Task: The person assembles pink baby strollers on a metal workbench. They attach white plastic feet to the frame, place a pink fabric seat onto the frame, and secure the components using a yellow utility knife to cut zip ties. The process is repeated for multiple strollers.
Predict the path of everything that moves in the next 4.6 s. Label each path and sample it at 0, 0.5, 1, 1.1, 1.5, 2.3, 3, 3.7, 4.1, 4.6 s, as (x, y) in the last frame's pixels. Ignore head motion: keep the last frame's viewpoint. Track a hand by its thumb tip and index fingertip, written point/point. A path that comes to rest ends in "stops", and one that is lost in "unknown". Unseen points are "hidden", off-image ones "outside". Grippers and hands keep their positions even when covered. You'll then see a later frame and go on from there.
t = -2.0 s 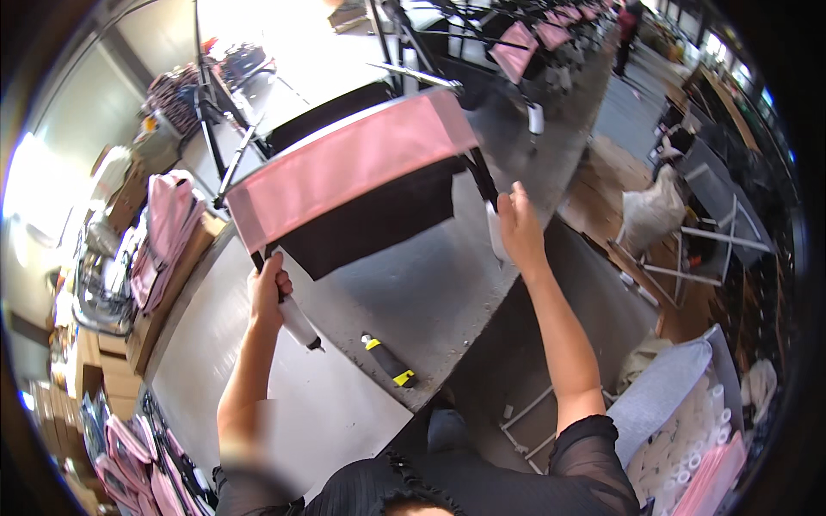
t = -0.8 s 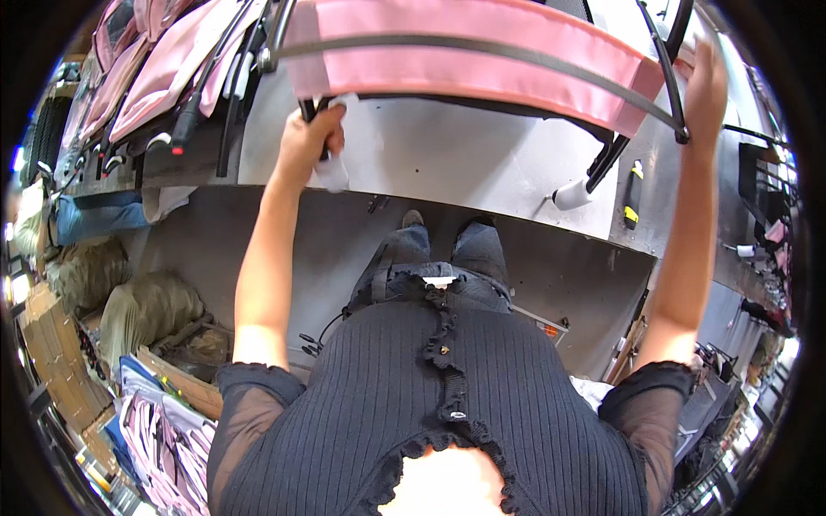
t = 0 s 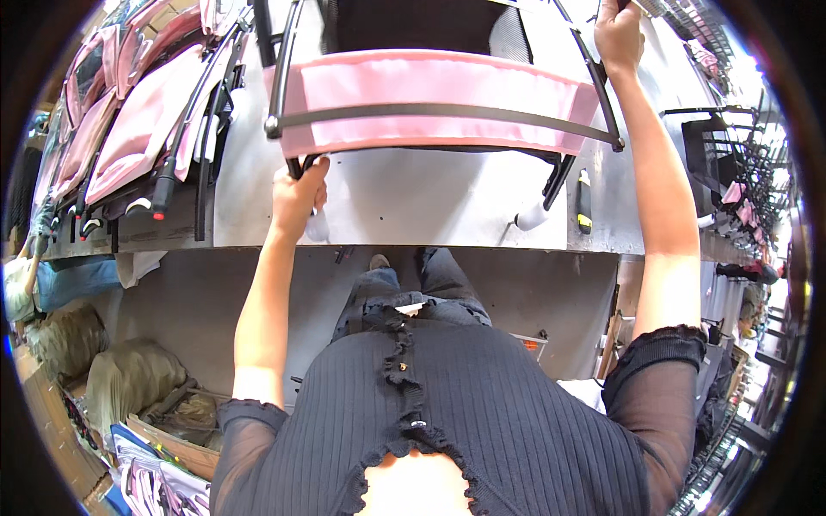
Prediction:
black stroller frame with pink panel and basket: (432, 77) (427, 73) (426, 49) (432, 36) (432, 36) outside (441, 23) (417, 41) (432, 36) hidden
left hand: (323, 161)/(320, 177) (318, 193)/(291, 202) (248, 136)/(268, 146) (237, 102)/(245, 117) (271, 43)/outside (417, 22)/outside outside/(265, 4) (299, 112)/(281, 109) (280, 103)/(292, 103) (262, 51)/(276, 47)
right hand: (608, 3)/(624, 4) (540, 186)/(559, 183) (622, 140)/(612, 123) (621, 113)/(619, 101) (619, 41)/(601, 32) (518, 13)/outside (591, 37)/(614, 34) (540, 120)/(565, 99) unknown

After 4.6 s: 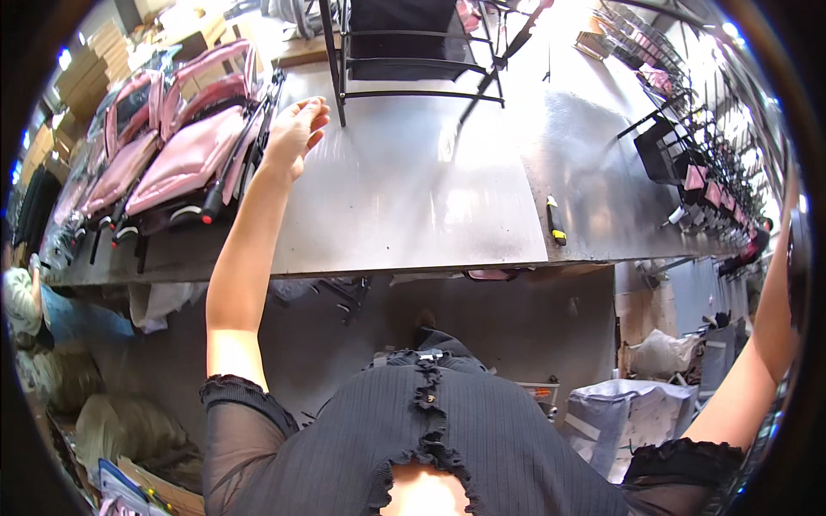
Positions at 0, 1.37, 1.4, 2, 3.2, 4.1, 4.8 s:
black stroller frame with pink panel and basket: (410, 39) (429, 64) (436, 56) (460, 63) (446, 73) (463, 89) (463, 89)
white foam sleeve: hidden hidden hidden hidden hidden (643, 435) (562, 265)
left hand: (315, 102)/(321, 103) (311, 57)/(300, 87) (309, 44)/(297, 75) (540, 210)/(538, 178) (320, 151)/(317, 161) (605, 432)/(614, 435) (546, 286)/(544, 260)
right hand: (705, 61)/(707, 54) (536, 81)/(550, 87) (547, 73)/(560, 80) (632, 1)/(648, 17) (469, 88)/(491, 81) (631, 431)/(631, 441) (542, 277)/(548, 268)

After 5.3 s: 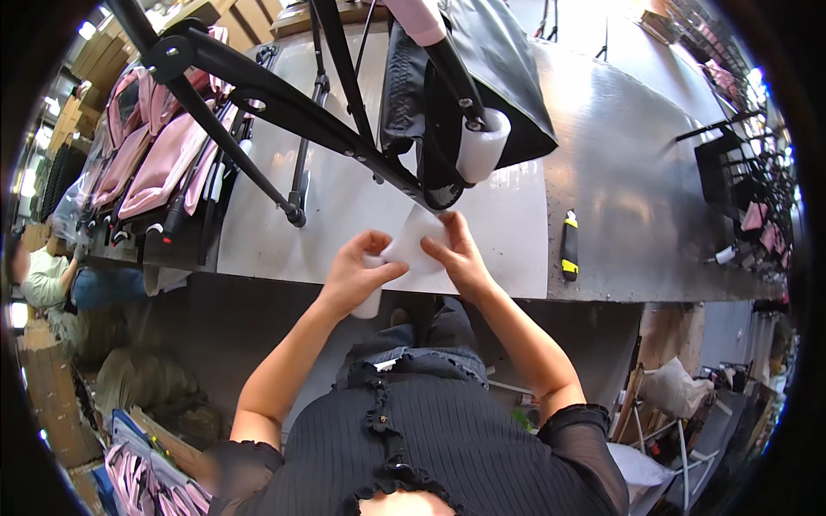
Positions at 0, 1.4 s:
white foam sleeve: (416, 240) (414, 194)
white foam sleeve: (368, 294) (445, 275)
left hand: (402, 265)/(393, 252) (453, 277)/(442, 271)
right hand: (424, 240)/(430, 222) (447, 297)/(440, 277)

